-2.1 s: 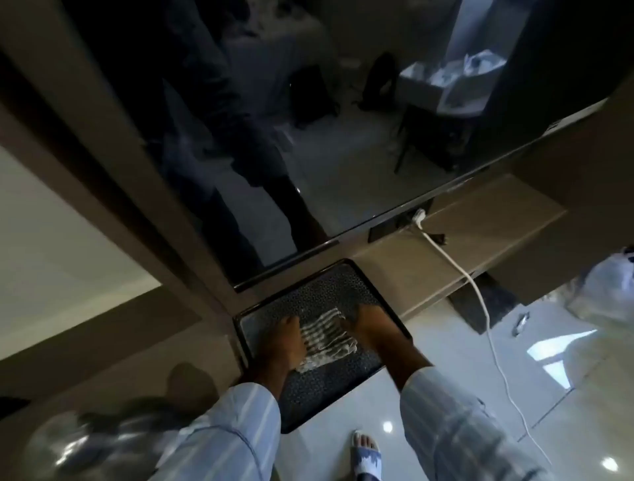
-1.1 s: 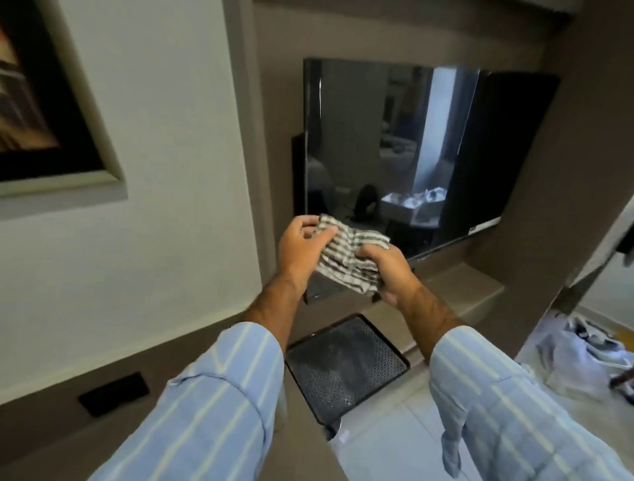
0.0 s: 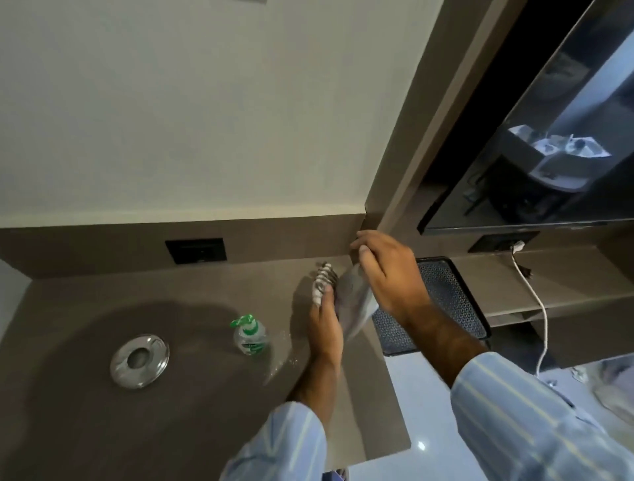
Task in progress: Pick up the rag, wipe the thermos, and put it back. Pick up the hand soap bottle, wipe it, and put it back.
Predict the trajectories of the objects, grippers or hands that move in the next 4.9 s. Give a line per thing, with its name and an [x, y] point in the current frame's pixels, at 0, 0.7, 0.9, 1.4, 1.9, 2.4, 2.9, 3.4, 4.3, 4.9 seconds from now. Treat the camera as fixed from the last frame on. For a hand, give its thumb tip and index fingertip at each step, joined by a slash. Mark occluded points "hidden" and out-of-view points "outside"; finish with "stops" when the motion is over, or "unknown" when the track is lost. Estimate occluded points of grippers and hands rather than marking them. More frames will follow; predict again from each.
checkered rag: [323, 282] [335, 303] [329, 311] [234, 249] [246, 326] [227, 301] [213, 264] [212, 254] [239, 306] [242, 317]
hand soap bottle with green pump: [250, 335] [250, 335] [250, 335] [250, 335] [242, 338] [235, 340] [236, 298] [241, 293] [274, 283] [275, 270]
left hand: [333, 282]/[334, 274] [352, 310]/[328, 298] [348, 319]/[331, 307] [229, 266]/[223, 244] [241, 343]/[249, 326] [233, 315]/[233, 302] [241, 272]/[225, 263] [239, 260]/[226, 251] [234, 303]/[236, 296] [271, 323]/[256, 308]
right hand: [366, 247]/[355, 248] [366, 245]/[354, 239] [367, 244]/[353, 239] [301, 291]/[305, 283] [248, 345]/[249, 338] [231, 343]/[242, 299] [223, 352]/[239, 287] [232, 337]/[245, 277] [264, 282]/[273, 281] [264, 282]/[272, 260]

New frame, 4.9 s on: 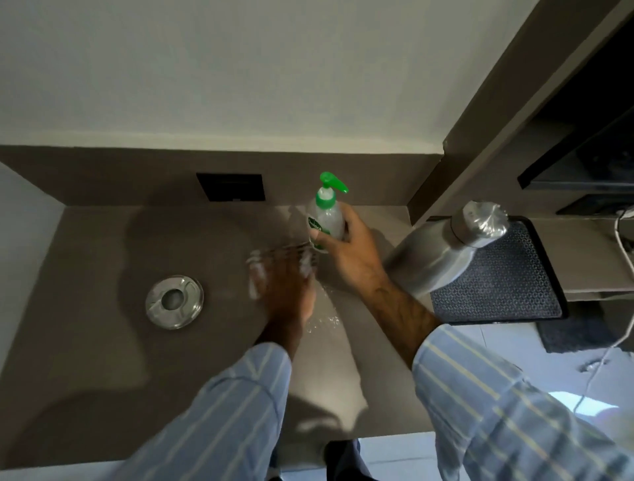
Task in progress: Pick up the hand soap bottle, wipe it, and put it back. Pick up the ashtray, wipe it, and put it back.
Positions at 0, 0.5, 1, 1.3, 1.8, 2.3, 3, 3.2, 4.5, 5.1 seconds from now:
checkered rag: [280, 267] [281, 277] [267, 346] [297, 439] [222, 366] [299, 344] [109, 333] [116, 297] [183, 307] [43, 314]
hand soap bottle with green pump: [325, 219] [323, 229] [315, 253] [306, 282] stops
round metal ashtray: [174, 301] [174, 301] [174, 301] [174, 301] [174, 301] [174, 301] [174, 301] [174, 301] [190, 269] [241, 256]
left hand: [312, 277]/[297, 258] [298, 298]/[301, 274] [291, 366]/[289, 333] [303, 450]/[301, 424] [214, 356]/[225, 347] [322, 370]/[321, 332] [93, 313]/[106, 304] [115, 276]/[121, 271] [170, 327]/[181, 304] [90, 289]/[64, 282]
right hand: [311, 233]/[321, 207] [308, 242]/[318, 218] [305, 270]/[314, 239] [302, 301]/[305, 270] [333, 318]/[330, 283] [341, 327]/[341, 310] [236, 374]/[237, 337] [198, 315]/[207, 295] [198, 247]/[170, 259] [253, 240]/[236, 241]

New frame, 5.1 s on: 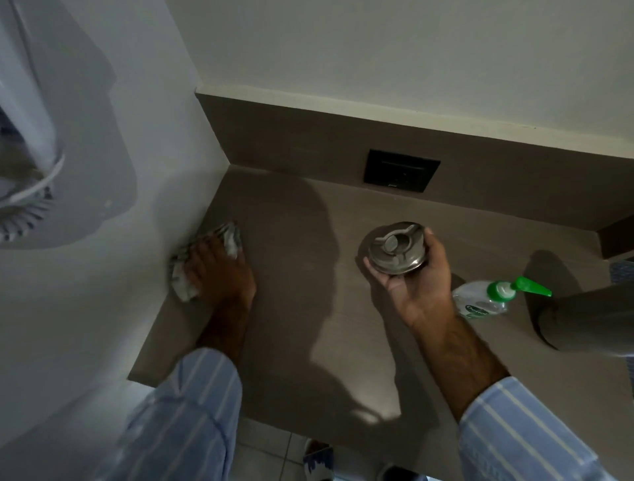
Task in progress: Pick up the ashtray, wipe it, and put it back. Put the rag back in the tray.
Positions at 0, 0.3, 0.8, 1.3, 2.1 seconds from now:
checkered rag: [203, 258] [348, 266] [262, 358] [283, 286] hidden
round metal ashtray: [397, 248] [398, 229] [336, 266] [347, 279] [347, 279]
left hand: [242, 246]/[222, 234] [363, 298]/[372, 272] [248, 342]/[255, 340] [254, 275]/[271, 256] unknown
right hand: [422, 233]/[395, 230] [422, 226]/[403, 223] [350, 256]/[352, 272] [341, 254]/[328, 280] unknown

